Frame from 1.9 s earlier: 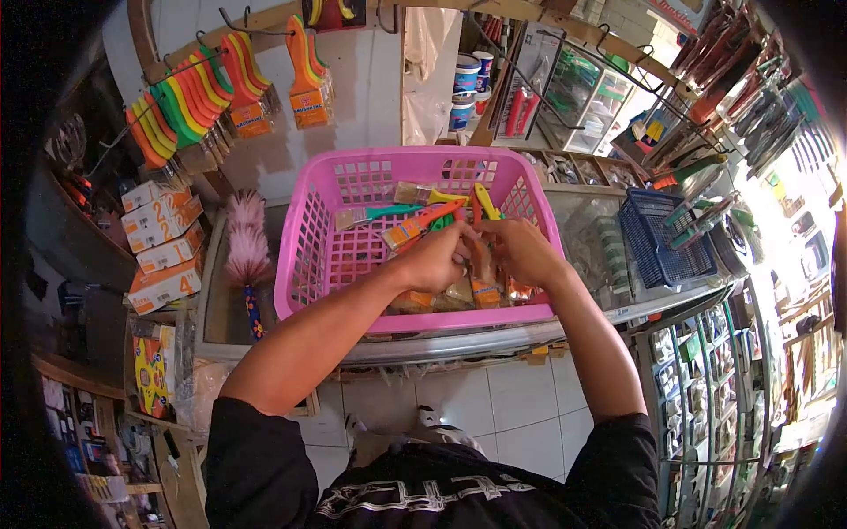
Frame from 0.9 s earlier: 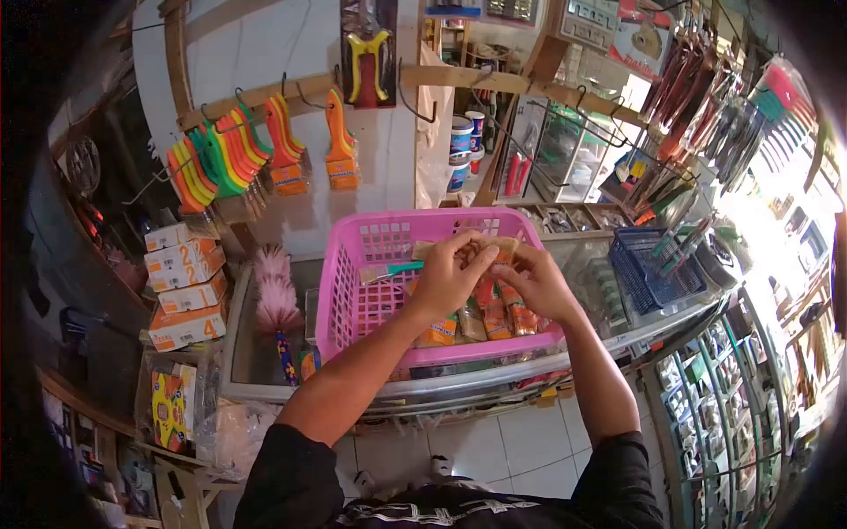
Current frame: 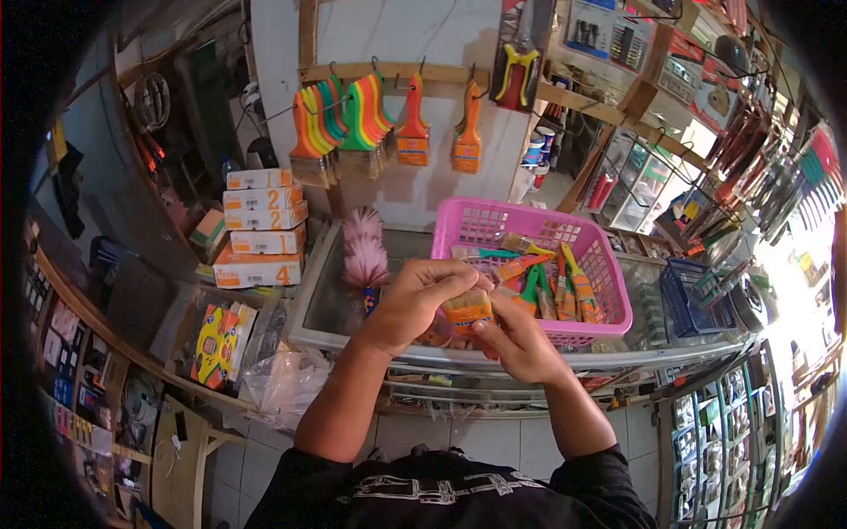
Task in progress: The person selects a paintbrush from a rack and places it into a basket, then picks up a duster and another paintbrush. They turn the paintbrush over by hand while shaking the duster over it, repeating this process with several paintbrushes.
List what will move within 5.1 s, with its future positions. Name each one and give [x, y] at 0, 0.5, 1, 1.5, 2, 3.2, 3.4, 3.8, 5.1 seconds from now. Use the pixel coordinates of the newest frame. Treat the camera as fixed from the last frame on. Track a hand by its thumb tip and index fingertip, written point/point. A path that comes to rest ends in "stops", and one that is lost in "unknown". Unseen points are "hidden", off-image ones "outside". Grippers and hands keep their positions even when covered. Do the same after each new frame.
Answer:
red-handled paintbrush: [472, 319] [439, 323] [395, 314] [316, 335] [304, 313] [329, 240] [353, 231] [402, 227] [482, 303]
pink feather duster: [365, 261] [365, 261] [365, 261] [365, 261] [364, 261] [353, 272] [376, 268] [411, 262] [497, 258]
left hand: [469, 271]/[485, 289] [436, 298]/[441, 284] [382, 292]/[391, 287] [297, 321]/[323, 323] [312, 336]/[313, 321] [308, 298]/[326, 279] [336, 291]/[350, 268] [367, 279]/[393, 263] [494, 319]/[479, 278]
right hand: [474, 328]/[466, 303] [449, 334]/[440, 304] [403, 323]/[398, 290] [334, 337]/[324, 319] [354, 327]/[352, 297] [412, 339]/[413, 319] [436, 341]/[437, 319] [476, 338]/[480, 324] [564, 346]/[555, 343]

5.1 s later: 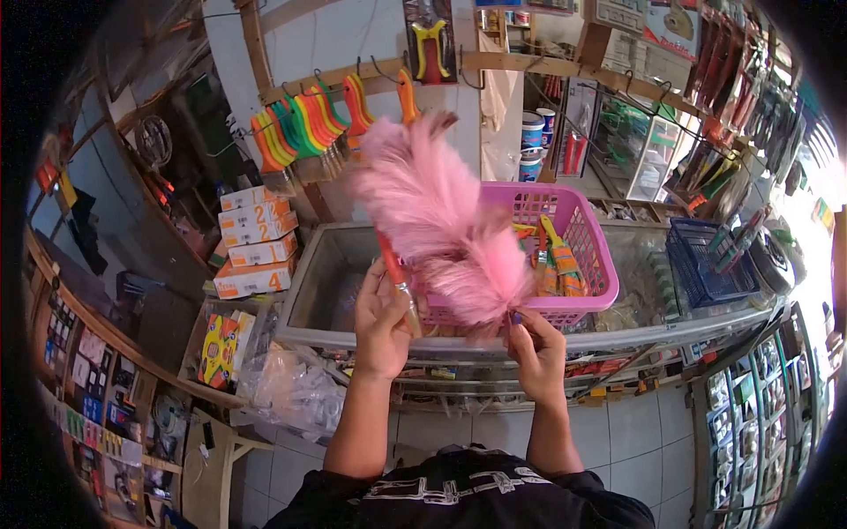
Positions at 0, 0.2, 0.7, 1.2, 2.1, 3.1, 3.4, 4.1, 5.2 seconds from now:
red-handled paintbrush: [397, 279] [387, 272] [424, 227] [436, 277] [396, 228] [382, 233] [376, 227] hidden hidden
pink feather duster: [457, 238] [449, 254] [449, 288] [467, 246] [452, 227] [448, 233] [379, 273] [281, 287] [260, 288]
left hand: [403, 294]/[398, 255] [410, 284]/[400, 252] [405, 267]/[449, 249] [390, 235]/[438, 215] [372, 221]/[400, 197] [366, 220]/[400, 202] [339, 224]/[371, 192] [251, 264]/[277, 235] [246, 276]/[269, 261]
right hand: [514, 323]/[507, 321] [514, 342]/[511, 329] [528, 356]/[528, 333] [537, 319]/[537, 293] [513, 310]/[507, 297] [503, 326]/[507, 309] [482, 326]/[480, 311] [347, 329]/[343, 312] [305, 321]/[310, 307]

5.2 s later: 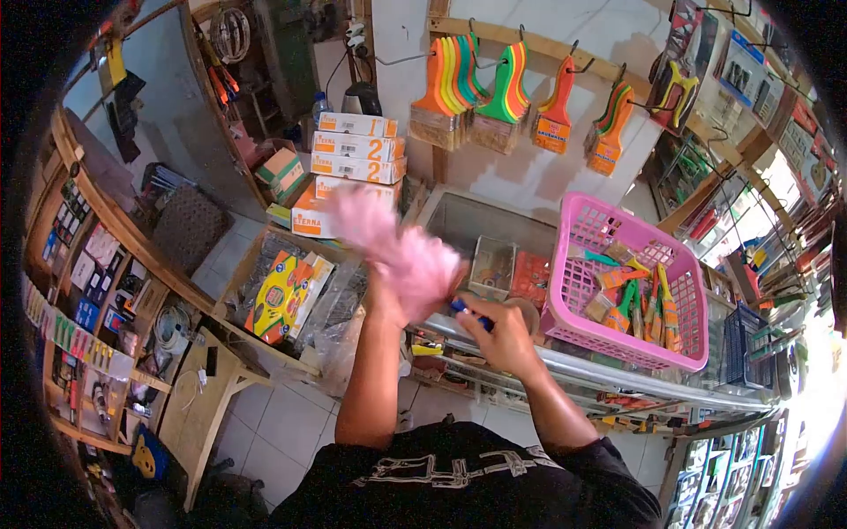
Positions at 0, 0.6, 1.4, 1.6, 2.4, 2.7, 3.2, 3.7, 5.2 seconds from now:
red-handled paintbrush: hidden [415, 275] [514, 233] [566, 229] [649, 152] [653, 158] [655, 160] [623, 150] [610, 135]
pink feather duster: [405, 258] [477, 228] [452, 228] stops
left hand: [383, 235]/[418, 225] [405, 252]/[433, 252] [515, 200]/[554, 211] [582, 201]/[608, 215] [664, 199]/[667, 146] [673, 199]/[676, 137] [675, 185]/[674, 136] [616, 196]/[630, 143] [612, 277]/[625, 249]
right hand: [464, 316]/[466, 299] [482, 289]/[490, 269] [530, 311]/[559, 240] [570, 290]/[591, 232] [666, 214]/[689, 154] [674, 211]/[686, 148] [689, 206]/[687, 150] [626, 209]/[646, 150] [637, 287]/[634, 245]

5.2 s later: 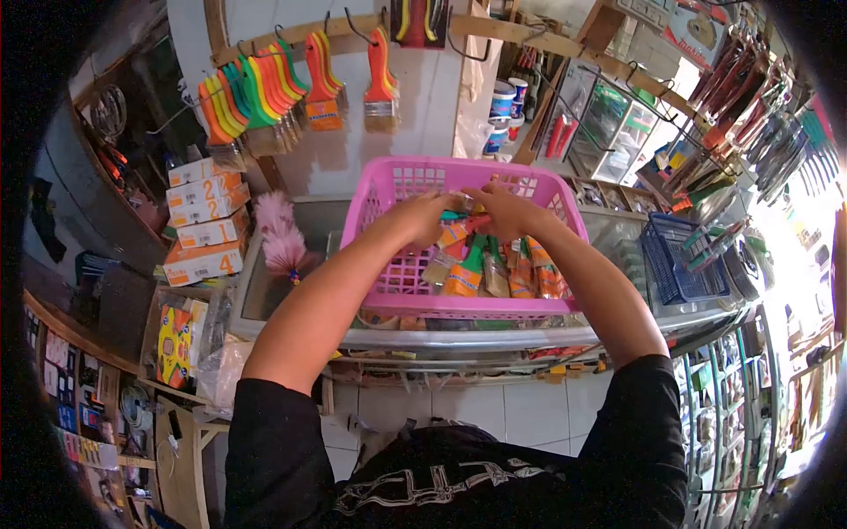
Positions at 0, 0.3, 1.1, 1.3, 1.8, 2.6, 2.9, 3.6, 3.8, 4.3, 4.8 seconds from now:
yellow-handled paintbrush: [461, 205] [461, 205] [463, 200] [464, 192] [484, 178] [500, 322] [517, 327] [524, 334] [523, 333] [512, 338] [506, 343]
left hand: [436, 233]/[450, 197] [439, 232]/[443, 198] [440, 197]/[439, 179] [443, 186]/[437, 178] [451, 144]/[446, 143] [513, 277]/[513, 271] [508, 285]/[514, 276] [521, 287]/[522, 270] [508, 286]/[521, 269] [504, 291]/[507, 272] [523, 302]/[539, 278]
right hand: [480, 233]/[463, 189] [477, 233]/[467, 190] [478, 213]/[470, 194] [474, 202]/[471, 182] [491, 175]/[485, 159] [503, 326]/[500, 310] [516, 327]/[511, 308] [518, 336]/[518, 318] [520, 336]/[522, 315] [518, 345]/[522, 320] [505, 334]/[499, 313]

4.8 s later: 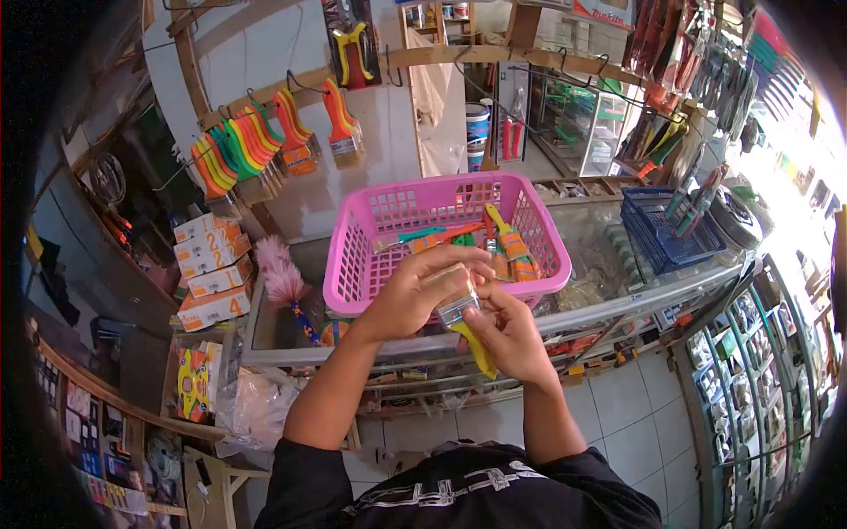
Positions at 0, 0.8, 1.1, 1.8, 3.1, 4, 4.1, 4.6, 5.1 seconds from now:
pink feather duster: [282, 282] [282, 282] [282, 282] [282, 282] [282, 282] [262, 280] [236, 285] [229, 314] [273, 264]
yellow-handled paintbrush: [462, 315] [475, 329] [482, 325] [415, 299] [230, 338] [216, 352] [212, 347] [199, 295] [238, 290]
left hand: [467, 273]/[484, 254] [475, 299]/[485, 253] [489, 323]/[484, 261] [388, 284]/[390, 263] [220, 349]/[231, 331] [208, 364]/[214, 349] [204, 360]/[212, 345] [196, 331]/[202, 311] [229, 302]/[232, 279]
right hand: [466, 312]/[459, 295] [471, 298]/[463, 293] [482, 289]/[471, 282] [419, 285]/[412, 278] [248, 349]/[229, 335] [281, 321]/[286, 306] [268, 335]/[268, 316] [267, 345]/[265, 323] [302, 337]/[306, 316]

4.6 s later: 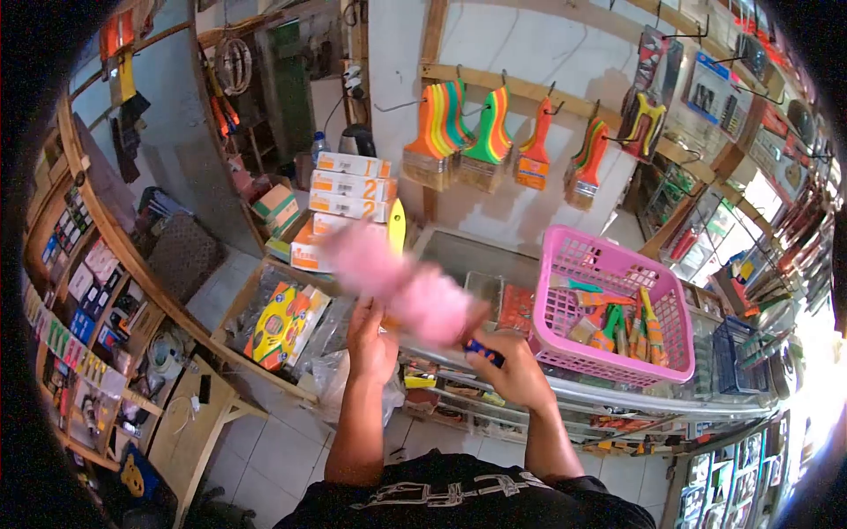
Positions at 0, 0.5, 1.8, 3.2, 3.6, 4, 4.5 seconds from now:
pink feather duster: [412, 291] [503, 269] [560, 282] [506, 300] [563, 269] [510, 308] [528, 311]
yellow-handled paintbrush: [394, 258] [465, 281] [503, 279] [532, 275] [515, 309] [511, 286] [492, 281]
left hand: [375, 298]/[382, 274] [454, 291]/[454, 263] [488, 288]/[499, 266] [496, 295]/[512, 291] [501, 309]/[518, 300] [486, 315]/[489, 292] [479, 308]/[473, 291]
right hand: [474, 351]/[476, 326] [530, 359]/[536, 340] [577, 369]/[586, 354] [571, 375]/[577, 350] [582, 368]/[593, 344] [569, 380]/[577, 358] [577, 391]/[589, 368]

